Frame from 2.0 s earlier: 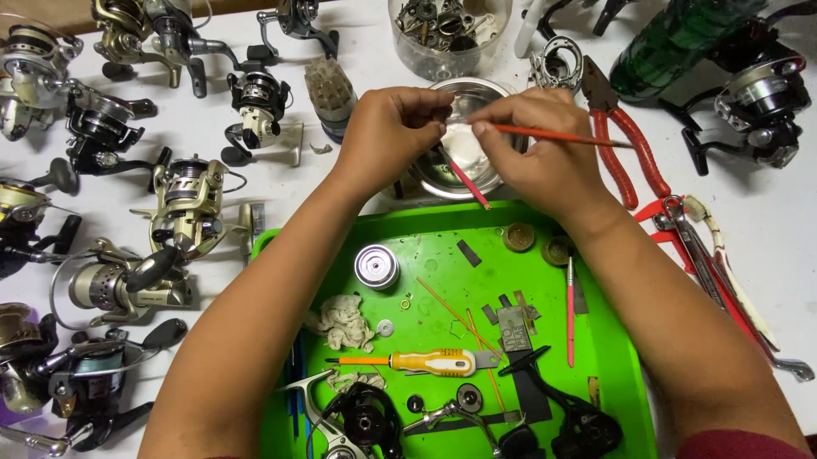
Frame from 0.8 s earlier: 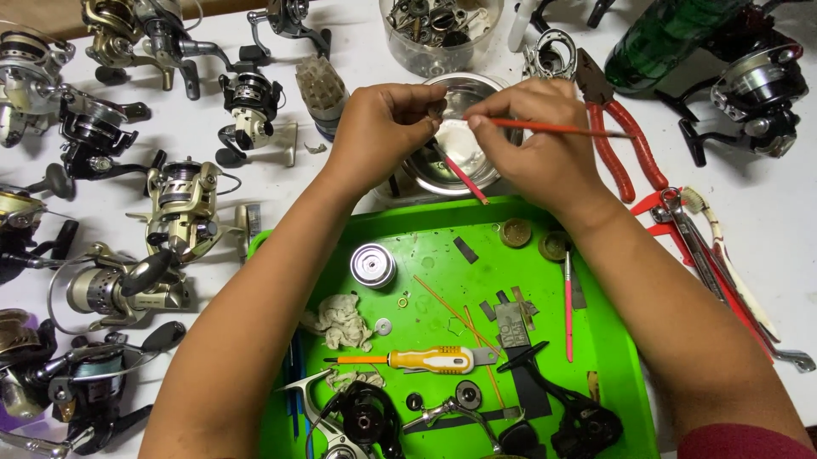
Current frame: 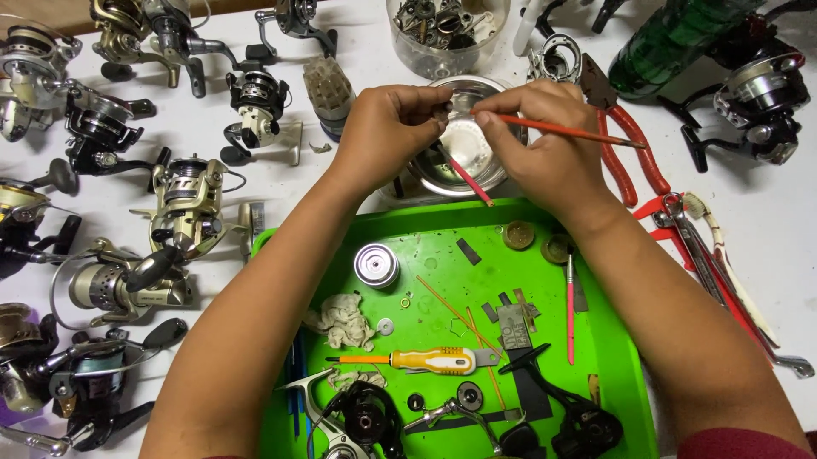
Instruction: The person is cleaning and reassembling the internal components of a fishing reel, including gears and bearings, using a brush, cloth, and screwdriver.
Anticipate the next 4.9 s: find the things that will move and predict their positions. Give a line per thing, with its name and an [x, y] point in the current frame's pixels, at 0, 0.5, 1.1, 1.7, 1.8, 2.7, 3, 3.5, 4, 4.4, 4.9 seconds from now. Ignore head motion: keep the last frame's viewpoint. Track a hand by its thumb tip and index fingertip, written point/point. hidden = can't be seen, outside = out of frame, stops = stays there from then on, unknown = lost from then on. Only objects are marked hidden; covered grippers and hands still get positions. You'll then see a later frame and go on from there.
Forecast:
long orange-red paintbrush: [551, 129] [539, 132] [515, 131] [548, 127] [536, 131] [541, 130] [538, 131] [539, 133] [542, 129] stops
right hand: [481, 113]/[478, 115] [472, 123]/[469, 123] [481, 140]/[483, 132] [479, 115]/[478, 116] [473, 126]/[468, 121] [476, 125]/[472, 124] [473, 123]/[469, 120] [472, 118]/[469, 118] [479, 115]/[477, 116] [474, 115]/[473, 115] [480, 114]/[477, 113]

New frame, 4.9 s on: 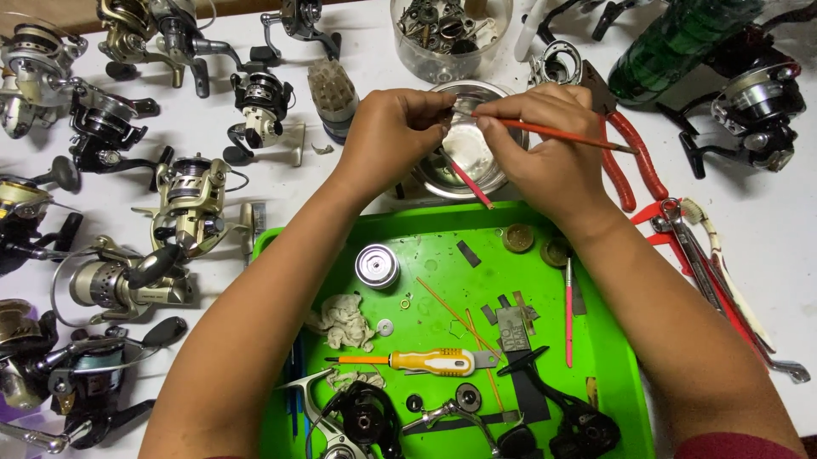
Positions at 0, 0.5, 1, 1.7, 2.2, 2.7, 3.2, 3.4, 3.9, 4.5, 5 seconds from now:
long orange-red paintbrush: [544, 130] [516, 136] [546, 126] [546, 133] [546, 129] [535, 141] [543, 138] [541, 138] [551, 128] [511, 134] [513, 128]
left hand: [447, 126]/[454, 98] [444, 123]/[451, 99] [439, 129]/[450, 99] [441, 128]/[452, 97] [442, 132]/[455, 102] [442, 133]/[455, 100] [444, 131]/[456, 101] [442, 133]/[459, 101] [444, 128]/[459, 97] [444, 123]/[455, 98] [454, 126]/[462, 112]
right hand: [483, 117]/[479, 117] [477, 142]/[476, 142] [486, 121]/[484, 114] [482, 122]/[479, 116] [484, 128]/[481, 119] [474, 134]/[471, 127] [477, 125]/[474, 115] [476, 128]/[471, 119] [483, 114]/[484, 110] [474, 145]/[477, 144] [474, 143]/[478, 141]

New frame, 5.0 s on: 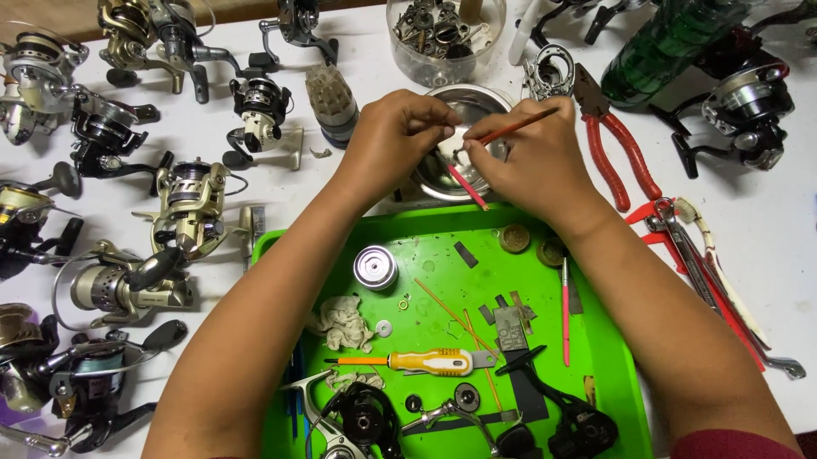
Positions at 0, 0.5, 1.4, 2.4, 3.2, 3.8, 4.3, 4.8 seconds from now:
long orange-red paintbrush: [507, 130] [539, 118] [538, 130] [544, 120] [542, 129] [557, 119] [538, 120] [537, 108]
small round metal bearing: [453, 124] [447, 115] [448, 114] [450, 116] [448, 124] [450, 122] [449, 121] [467, 136]
left hand: [449, 129]/[457, 115] [444, 122]/[447, 112] [448, 127]/[448, 98] [447, 131]/[453, 98] [446, 133]/[454, 101] [451, 134]/[453, 103] [447, 132]/[454, 104] [438, 121]/[445, 101]
right hand: [469, 145]/[473, 143] [486, 113]/[484, 116] [473, 119]/[472, 111] [484, 115]/[484, 108] [473, 126]/[473, 123] [485, 113]/[485, 117] [481, 120]/[481, 125] [488, 112]/[486, 115]

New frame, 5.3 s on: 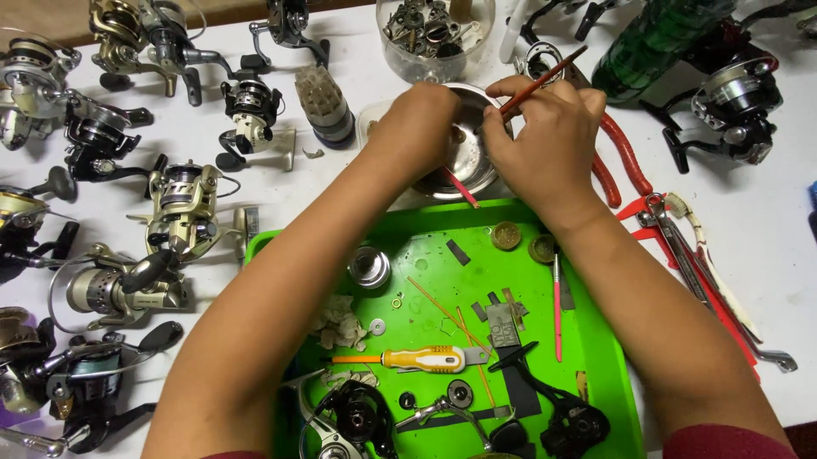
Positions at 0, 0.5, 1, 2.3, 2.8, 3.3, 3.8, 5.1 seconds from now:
long orange-red paintbrush: [531, 87] [517, 94] [490, 119] [528, 122] [543, 115] [544, 119] [532, 120] [534, 124]
small round metal bearing: [457, 133] [448, 118] [439, 104] [435, 113] [435, 108] [436, 109] [433, 114] [434, 107]
left hand: [450, 131]/[449, 124] [442, 129]/[446, 134] [431, 111]/[433, 121] [432, 112]/[440, 95] [431, 108]/[438, 96] [432, 110]/[440, 96] [429, 117]/[439, 101] [431, 95]/[444, 110]
right hand: [493, 109]/[491, 101] [488, 115]/[485, 103] [455, 142]/[466, 146] [460, 123]/[463, 120] [469, 109]/[473, 107] [468, 114]/[470, 110] [460, 122]/[461, 116] [461, 119]/[461, 109]

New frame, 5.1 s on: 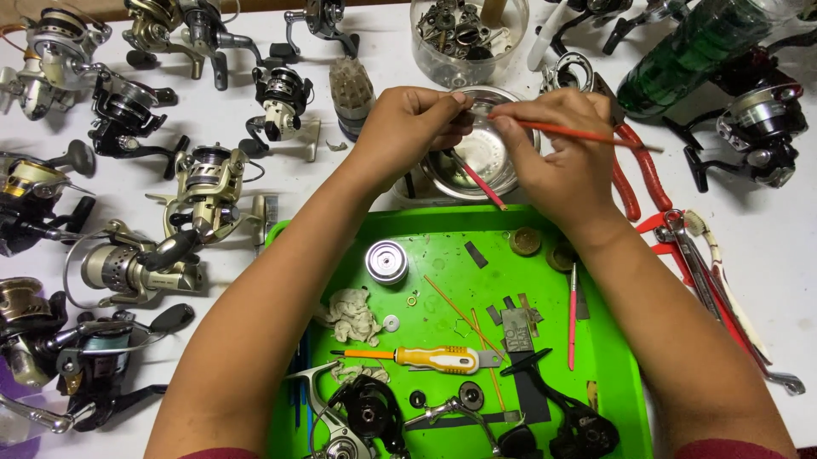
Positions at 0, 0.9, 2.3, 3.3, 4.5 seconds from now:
long orange-red paintbrush: [569, 131] [570, 133] [525, 129] [565, 120] [574, 124]
right hand: [496, 122]/[496, 112] [495, 123]/[496, 117] [490, 148]/[489, 154] [504, 116]/[503, 108] [507, 116]/[506, 112]

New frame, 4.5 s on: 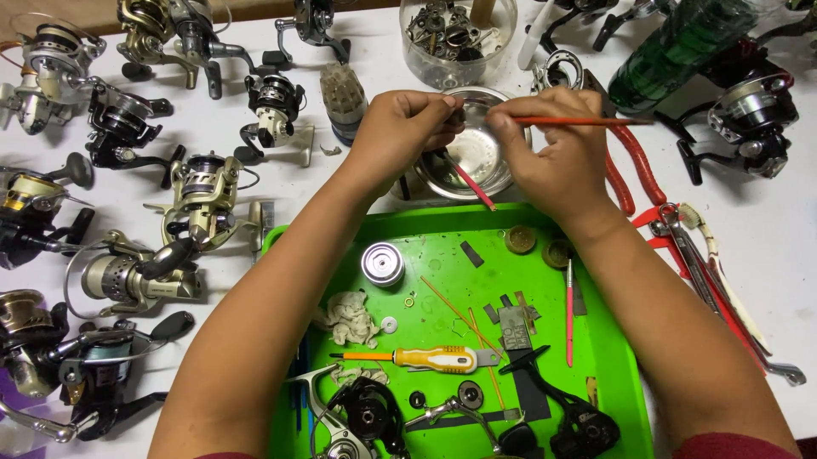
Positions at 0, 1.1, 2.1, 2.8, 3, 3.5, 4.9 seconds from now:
long orange-red paintbrush: [562, 121] [513, 126] [558, 125] [560, 123] [562, 107] [511, 119] [521, 155]
small round metal bearing: [458, 107] [456, 104] [460, 108] [463, 115] [465, 120] [472, 129] [472, 142]
left hand: [455, 102]/[464, 104] [450, 100]/[461, 101] [456, 104]/[467, 103] [459, 118]/[467, 105] [458, 127]/[468, 111] [461, 132]/[478, 124] [461, 146]/[483, 139]
right hand: [496, 115]/[494, 111] [478, 152]/[478, 144] [486, 118]/[486, 112] [494, 117]/[494, 115] [505, 107]/[506, 112] [481, 137]/[488, 119] [399, 332]/[384, 327]

